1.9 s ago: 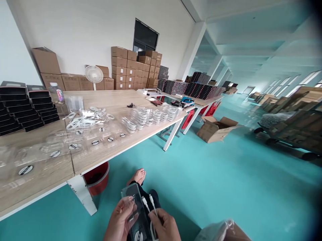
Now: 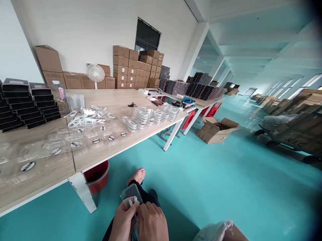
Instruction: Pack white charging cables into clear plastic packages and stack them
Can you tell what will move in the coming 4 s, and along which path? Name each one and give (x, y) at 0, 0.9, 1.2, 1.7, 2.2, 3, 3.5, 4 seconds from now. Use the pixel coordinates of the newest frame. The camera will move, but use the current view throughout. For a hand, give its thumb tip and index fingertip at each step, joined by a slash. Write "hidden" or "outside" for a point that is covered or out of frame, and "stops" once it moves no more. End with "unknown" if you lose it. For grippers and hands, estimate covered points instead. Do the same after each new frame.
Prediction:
coiled white charging cable: (134, 209) (133, 219) (134, 215) (134, 221) (133, 228) (138, 229) (136, 207) (158, 163)
clear plastic package: (132, 204) (129, 210) (130, 211) (130, 213) (132, 217) (138, 220) (133, 202) (156, 160)
left hand: (140, 199)/(136, 202) (128, 190)/(125, 194) (127, 191)/(124, 196) (132, 189)/(127, 195) (136, 195)/(131, 201) (140, 207)/(140, 199) (130, 189)/(129, 182) (120, 167)/(127, 159)
right hand: (143, 209)/(141, 218) (139, 231)/(135, 221) (139, 227)/(138, 219) (139, 231)/(137, 214) (138, 221)/(135, 213) (140, 217)/(139, 211) (134, 232)/(146, 203) (159, 167)/(164, 157)

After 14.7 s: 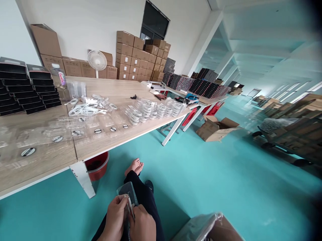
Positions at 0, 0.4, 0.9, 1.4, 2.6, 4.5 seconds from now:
coiled white charging cable: (131, 213) (135, 213) (139, 220) (139, 222) (135, 211) (152, 165)
clear plastic package: (129, 206) (132, 203) (135, 207) (136, 208) (131, 207) (150, 162)
left hand: (131, 193)/(128, 199) (136, 197)/(133, 190) (138, 198)/(135, 197) (142, 196)/(139, 195) (132, 186)/(129, 188) (127, 163)/(126, 150)
right hand: (136, 215)/(131, 216) (138, 202)/(135, 207) (141, 202)/(140, 212) (140, 206)/(142, 215) (140, 218)/(139, 217) (154, 168)/(160, 157)

